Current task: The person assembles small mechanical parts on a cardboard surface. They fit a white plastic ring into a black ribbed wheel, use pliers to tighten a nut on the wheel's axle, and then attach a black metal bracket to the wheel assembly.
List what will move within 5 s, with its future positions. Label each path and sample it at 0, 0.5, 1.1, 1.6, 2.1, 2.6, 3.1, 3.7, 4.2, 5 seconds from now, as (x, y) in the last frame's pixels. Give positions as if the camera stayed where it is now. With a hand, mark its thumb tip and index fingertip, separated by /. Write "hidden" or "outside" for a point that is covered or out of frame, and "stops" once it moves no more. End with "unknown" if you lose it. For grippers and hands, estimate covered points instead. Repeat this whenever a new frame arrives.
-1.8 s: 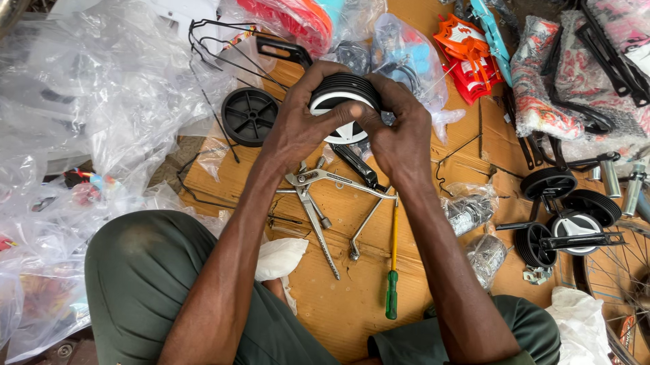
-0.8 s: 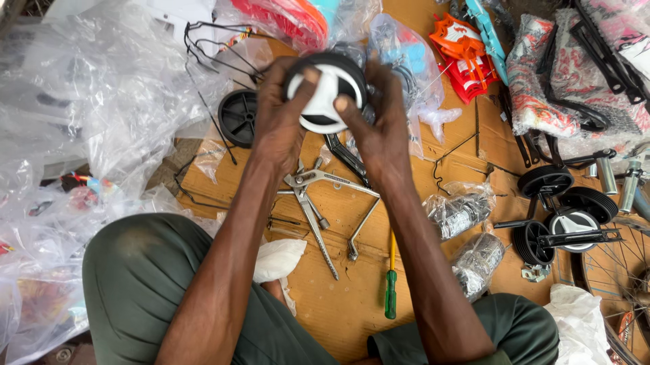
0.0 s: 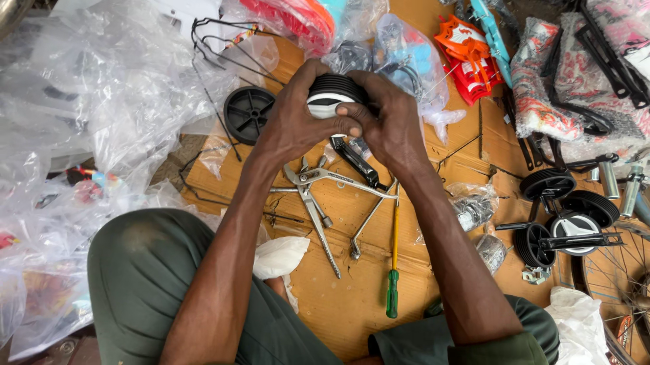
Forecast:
training wheel with white hubcap and bracket: (337, 101) (332, 101) (336, 99) (337, 103) (335, 109) (351, 95) (363, 104) outside (624, 233) (616, 256)
plastic-wrapped dark bottle: (469, 211) (469, 211) (469, 211) (469, 211) (469, 211) (469, 211) (469, 211) (469, 211) (469, 211) (452, 207)
left hand: (359, 135)/(335, 82) (354, 106)/(331, 85) (350, 118)/(324, 71) (353, 125)/(326, 81) (352, 125)/(323, 89) (318, 65)/(311, 62) (317, 65)/(323, 73) (315, 65)/(345, 84) (296, 61)/(324, 84) (263, 61)/(294, 77)
right hand: (339, 109)/(349, 78) (345, 98)/(345, 74) (348, 106)/(357, 69) (349, 107)/(349, 80) (340, 107)/(346, 86) (357, 98)/(354, 63) (345, 150)/(352, 142) (586, 191)/(573, 199) (555, 215)/(574, 219) (467, 162)/(471, 164)

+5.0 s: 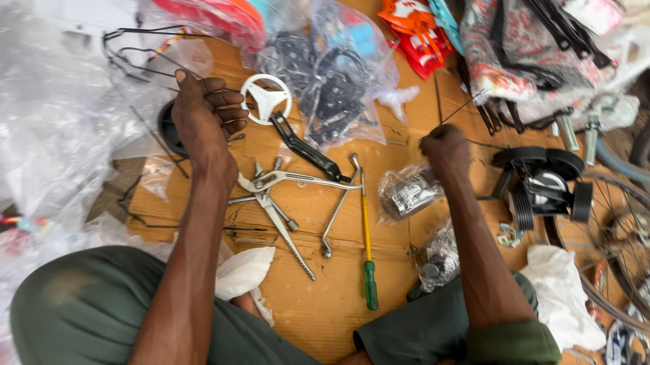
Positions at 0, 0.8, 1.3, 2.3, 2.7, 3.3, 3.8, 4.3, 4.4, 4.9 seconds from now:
black ribbed wheel: (175, 128) (175, 128) (175, 128) (175, 136) (280, 145) (299, 212) (313, 126) (292, 121) (281, 121) (270, 88)
black metal bracket with axle bolt: (305, 150) (283, 138) (278, 145) (156, 81) (159, 114) (235, 107) (275, 129) (272, 122) (267, 123) (243, 127)
plastic-wrapped dark bottle: (412, 191) (366, 166) stops
left hand: (174, 72)/(218, 83) (68, 113)/(104, 107) (164, 97)/(192, 100) (163, 63)/(129, 47) (136, 70)/(155, 65) (262, 109)/(253, 91) (289, 136)/(288, 128) (252, 151)/(272, 137) (249, 151)/(267, 143) (250, 126)/(266, 120)
right hand: (424, 141)/(429, 141) (285, 150)/(299, 123) (292, 163)/(291, 146) (215, 171)/(216, 143) (322, 150)/(314, 143) (292, 242)/(285, 171) (330, 135)/(320, 98) (283, 173)/(314, 72) (285, 173)/(291, 79) (317, 111)/(330, 99)

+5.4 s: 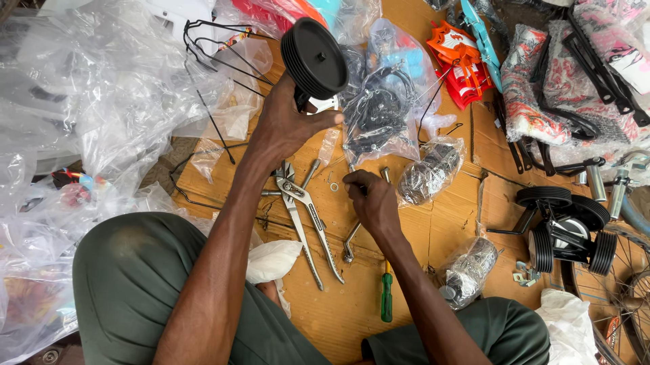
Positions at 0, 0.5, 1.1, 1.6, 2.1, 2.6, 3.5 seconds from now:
black ribbed wheel: (314, 58) (336, 86) (346, 101) (337, 99) (344, 110) (348, 112) (338, 112)
black metal bracket with axle bolt: (301, 100) (310, 111) (279, 123) (253, 133) (255, 118) (253, 115) (250, 124)
small metal washer: (333, 187) (341, 156) (355, 106) (342, 105) (350, 118) hidden hidden
small metal nut: hidden hidden hidden hidden (368, 141) (359, 123) hidden
left hand: (344, 118)/(324, 89) (349, 119)/(334, 113) (350, 136)/(330, 136) (337, 126)/(325, 118) (341, 133)/(326, 132) (344, 136)/(327, 138) (343, 121)/(321, 132)
right hand: (351, 185)/(346, 179) (355, 171)/(349, 169) (356, 119)/(358, 111) (343, 174)/(333, 169) (366, 149)/(368, 139) (366, 119)/(371, 113) (350, 135)/(347, 116)

